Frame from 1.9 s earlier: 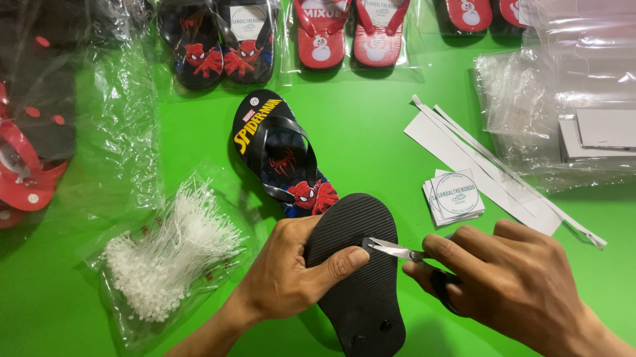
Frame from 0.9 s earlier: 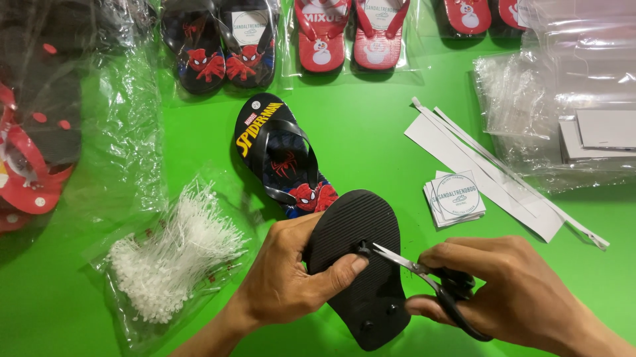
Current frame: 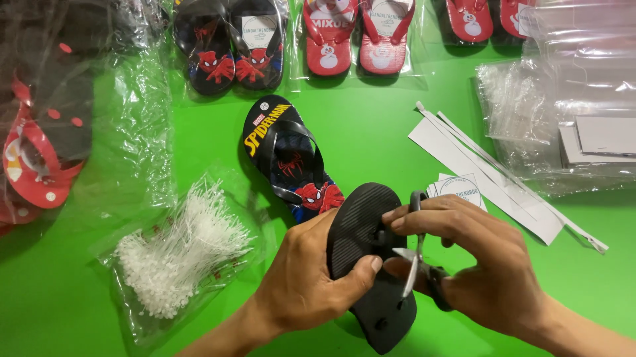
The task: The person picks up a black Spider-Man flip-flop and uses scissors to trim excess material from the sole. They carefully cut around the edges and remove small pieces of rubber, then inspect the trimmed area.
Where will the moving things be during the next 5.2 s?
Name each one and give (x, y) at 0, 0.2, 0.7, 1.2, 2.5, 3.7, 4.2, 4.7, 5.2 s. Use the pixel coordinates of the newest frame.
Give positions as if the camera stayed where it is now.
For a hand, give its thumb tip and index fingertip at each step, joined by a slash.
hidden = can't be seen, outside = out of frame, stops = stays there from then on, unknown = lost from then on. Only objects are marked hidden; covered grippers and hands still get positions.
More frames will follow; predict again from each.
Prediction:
black flip-flop with ribbed sole: (374, 270) (364, 274) (364, 293) (367, 291) (363, 293) (360, 290) (361, 294) (364, 290) (357, 292)
black-handled scissors: (418, 258) (398, 246) (444, 204) (428, 202) (419, 234) (417, 237) (410, 236) (405, 234) (415, 255)
left hand: (373, 258)/(364, 239) (364, 248)/(366, 233) (360, 244)/(330, 266) (360, 248)/(375, 208) (354, 240)/(373, 223) (352, 236)/(369, 224) (347, 228)/(366, 232) (345, 222)/(359, 223) (354, 225)/(356, 228)
right hand: (386, 266)/(399, 233) (380, 254)/(383, 224) (392, 221)/(416, 196) (385, 220)/(410, 200) (429, 229)/(427, 223) (415, 240)/(428, 231) (402, 237)/(423, 231) (395, 246)/(410, 228) (397, 282)/(401, 270)

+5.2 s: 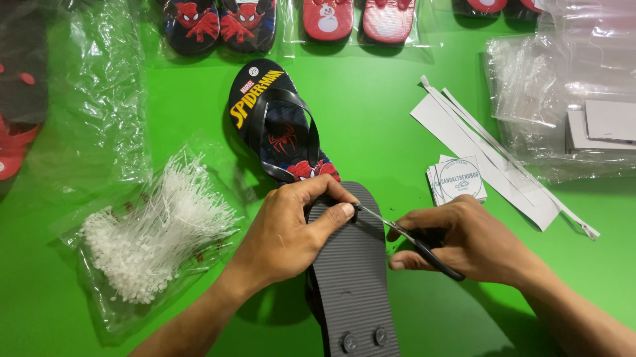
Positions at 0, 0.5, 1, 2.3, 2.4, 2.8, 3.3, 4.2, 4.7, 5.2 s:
black-handled scissors: (412, 241) (405, 220) (398, 218) (407, 230) (410, 232) (412, 232) (412, 232) (412, 231) (412, 230) (410, 217)
left hand: (350, 208)/(352, 211) (353, 205)/(358, 208) (348, 203)/(352, 207) (355, 206)/(362, 208) (356, 209)/(365, 210) (359, 213)/(364, 216) (357, 214)/(364, 215) (356, 213)/(363, 214) (356, 211)/(363, 212) (352, 208)/(358, 212)
right hand: (393, 268)/(396, 256) (411, 225)/(405, 213) (410, 220)/(407, 209) (402, 243)/(402, 224) (400, 248)/(404, 226) (401, 238)/(413, 229) (398, 240)/(413, 231) (394, 241)/(415, 230) (400, 240)/(414, 229) (394, 221)/(417, 195)

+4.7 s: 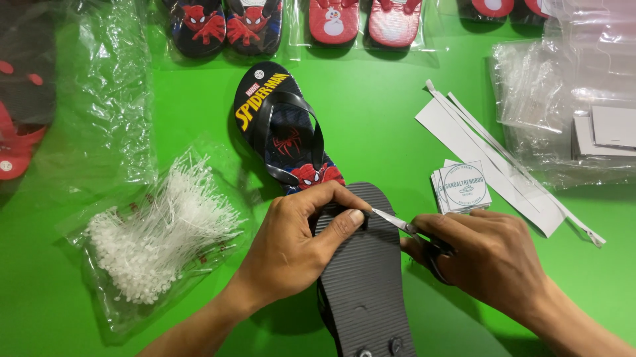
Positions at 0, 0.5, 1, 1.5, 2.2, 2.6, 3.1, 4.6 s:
black-handled scissors: (415, 234) (414, 222) (408, 223) (407, 226) (407, 226) (408, 231) (408, 233) (418, 236)
right hand: (404, 244)/(418, 233) (398, 225)/(421, 200) (405, 211)/(418, 210) (403, 230)/(412, 217) (403, 230)/(413, 216) (401, 247)/(410, 226) (400, 249)/(405, 225) (402, 255)/(396, 230)

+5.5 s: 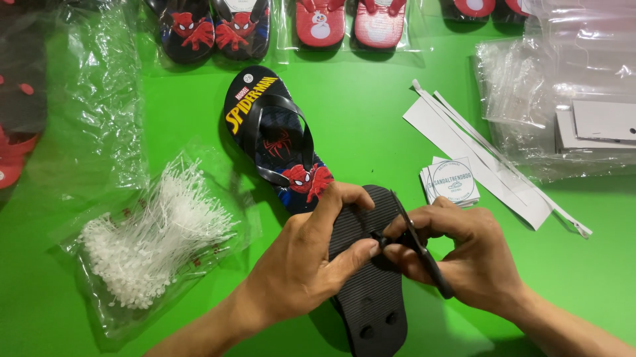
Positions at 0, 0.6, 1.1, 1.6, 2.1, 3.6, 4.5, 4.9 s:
black flip-flop with ribbed sole: (368, 276) (369, 261) (365, 255) (366, 256) (364, 259) (360, 262) stops
black-handled scissors: (415, 241) (423, 267) (429, 247) (432, 248) (434, 248) stops
left hand: (376, 246)/(368, 211) (383, 259)/(375, 198) (379, 259)/(375, 200) stops
right hand: (387, 251)/(394, 241) (401, 261)/(396, 245) (410, 255)/(430, 233) (413, 260)/(431, 229) (418, 251)/(437, 226) (422, 256)/(442, 233) (459, 244)/(454, 229) (429, 263)/(442, 231)

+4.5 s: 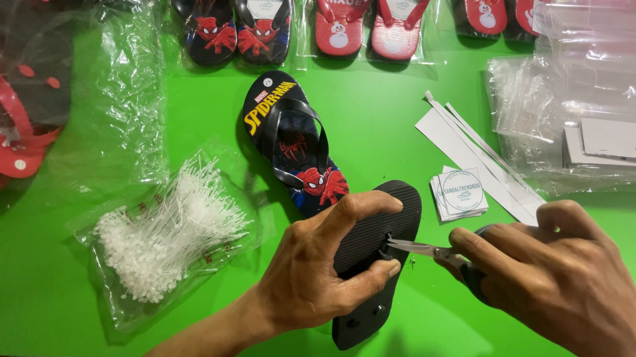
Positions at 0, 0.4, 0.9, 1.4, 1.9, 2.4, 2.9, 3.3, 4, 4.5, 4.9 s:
black flip-flop with ribbed sole: (372, 264) (369, 265) (369, 265) (373, 271) (368, 267) (359, 266) (358, 273) (357, 276) (345, 274) (343, 276) (344, 281)
black-handled scissors: (445, 256) (444, 256) (443, 251) (468, 275) (426, 259) (437, 242) (423, 197) (445, 208) (414, 205) (416, 213) (430, 231)
left hand: (390, 264)/(393, 206) (388, 262)/(392, 205) (389, 261)/(389, 204) (383, 254)/(384, 190) (368, 223)/(372, 163) (352, 191)/(351, 190) (359, 202)/(358, 200) (354, 197)/(356, 197) (352, 194)/(349, 198) (353, 197)/(350, 201) (358, 204)/(354, 209)
right hand: (466, 251)/(461, 236) (436, 269)/(450, 238) (452, 255)/(454, 238) (422, 270)/(432, 245) (399, 259)/(400, 229) (395, 240)/(408, 214) (377, 206)/(404, 190) (401, 213)/(420, 189) (424, 212)/(423, 182) (415, 243)/(414, 210) (425, 280)/(412, 240)

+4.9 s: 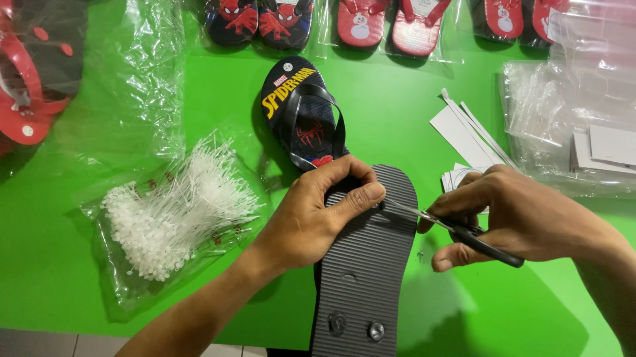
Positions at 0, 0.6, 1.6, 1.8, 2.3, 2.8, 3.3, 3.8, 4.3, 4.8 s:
black flip-flop with ribbed sole: (364, 266) (362, 263) (362, 235) (362, 233) (362, 214) (389, 198) (397, 202) (399, 219) (396, 230) (398, 228)
black-handled scissors: (445, 224) (428, 211) (496, 193) (470, 197) (437, 204) (453, 188) (456, 187) (458, 188) (451, 197) (459, 194)
left hand: (382, 190)/(376, 197) (378, 186)/(372, 191) (355, 154)/(352, 158) (353, 152)/(350, 156) (371, 171)/(349, 111) (382, 203)/(388, 175) (387, 204)/(397, 167) (373, 190)/(383, 165) (363, 206)/(373, 197) (356, 201)/(359, 192)
right hand: (439, 271)/(425, 233) (421, 229)/(431, 204) (448, 216)/(448, 192) (429, 221)/(427, 202) (401, 232)/(400, 203) (418, 207)/(402, 184) (424, 206)/(404, 180) (430, 214)/(401, 184) (425, 221)/(399, 195) (427, 217)/(417, 195)

